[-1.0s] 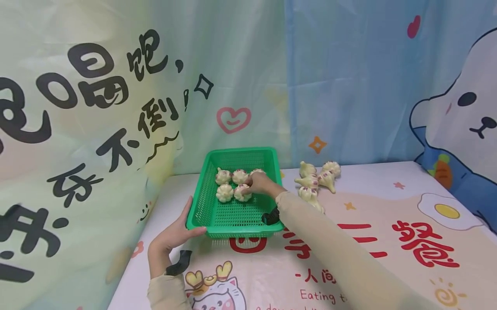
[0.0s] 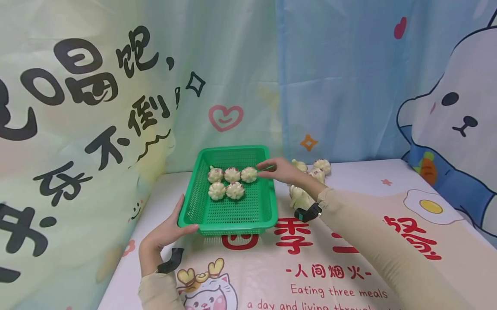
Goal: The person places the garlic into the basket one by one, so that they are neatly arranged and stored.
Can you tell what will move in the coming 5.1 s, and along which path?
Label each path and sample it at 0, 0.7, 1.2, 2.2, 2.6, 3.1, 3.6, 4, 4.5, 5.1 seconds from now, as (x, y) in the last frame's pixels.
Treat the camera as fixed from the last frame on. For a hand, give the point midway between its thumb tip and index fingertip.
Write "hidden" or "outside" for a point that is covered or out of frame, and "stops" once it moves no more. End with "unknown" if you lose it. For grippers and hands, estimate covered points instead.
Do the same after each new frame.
white garlic bulb with purple streaks: (302, 203) (302, 203) (302, 203) (300, 205) (300, 205) (301, 204) (302, 202) (303, 199) (302, 193) (292, 183)
right hand: (263, 171) (303, 183) (312, 206) (305, 206) (305, 205) (305, 204) (306, 203) (307, 198) (305, 193) (296, 182)

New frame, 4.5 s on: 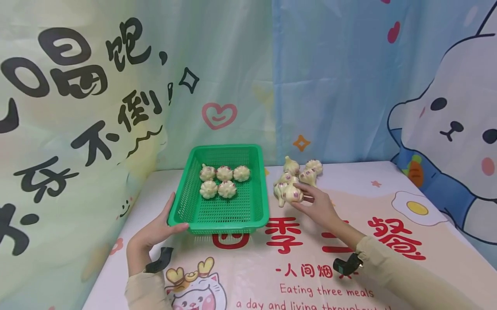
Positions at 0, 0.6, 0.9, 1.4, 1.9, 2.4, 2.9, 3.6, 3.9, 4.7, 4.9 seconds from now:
white garlic bulb with purple streaks: (294, 194) (283, 184) (271, 179) (256, 173) (246, 171) (242, 175) (240, 178) (240, 184) (240, 184) stops
right hand: (297, 193) (288, 182) (278, 178) (260, 170) (250, 167) (248, 172) (248, 180) (251, 180) (250, 182) (249, 184) (248, 186)

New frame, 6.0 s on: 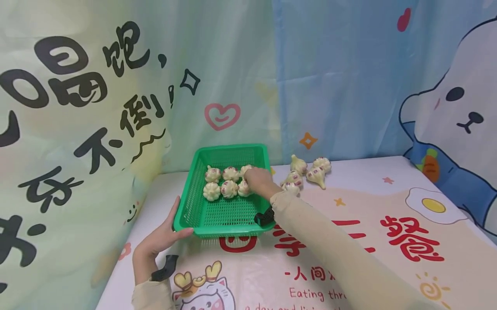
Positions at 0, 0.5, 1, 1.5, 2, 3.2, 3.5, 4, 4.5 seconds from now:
white garlic bulb with purple streaks: (292, 190) (292, 190) (292, 190) (292, 190) (291, 193) (292, 197) (292, 200) stops
right hand: (254, 185) (246, 177) (278, 163) (296, 189) (300, 190) (296, 191) (294, 195) (298, 195) (302, 193)

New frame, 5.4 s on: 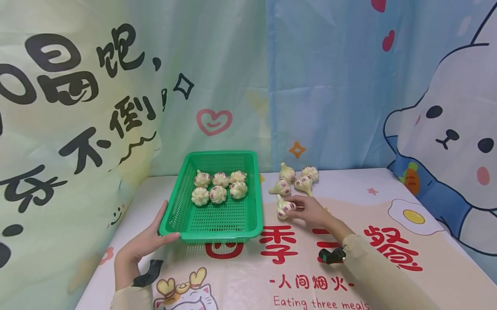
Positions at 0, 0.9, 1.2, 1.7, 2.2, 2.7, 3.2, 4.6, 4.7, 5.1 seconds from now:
white garlic bulb with purple streaks: (285, 208) (286, 208) (286, 206) (281, 199) (271, 191) (257, 187) (239, 187) (209, 194) (206, 195) (201, 205)
right hand: (290, 206) (291, 206) (291, 204) (287, 197) (280, 189) (266, 186) (248, 184) (219, 191) (218, 194) (212, 202)

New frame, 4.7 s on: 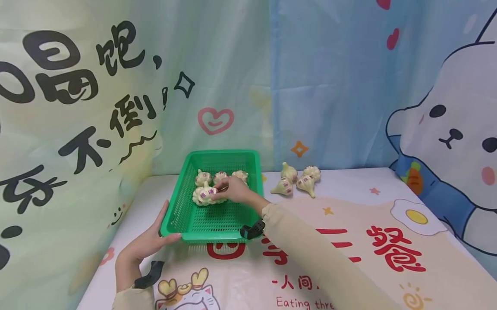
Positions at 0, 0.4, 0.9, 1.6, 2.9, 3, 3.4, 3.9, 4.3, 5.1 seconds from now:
white garlic bulb with purple streaks: (207, 195) (202, 205) (203, 207) (203, 214) stops
right hand: (219, 193) (213, 202) (214, 205) (214, 211) (212, 200) (213, 197) (237, 175) (289, 168) (289, 176) (289, 183)

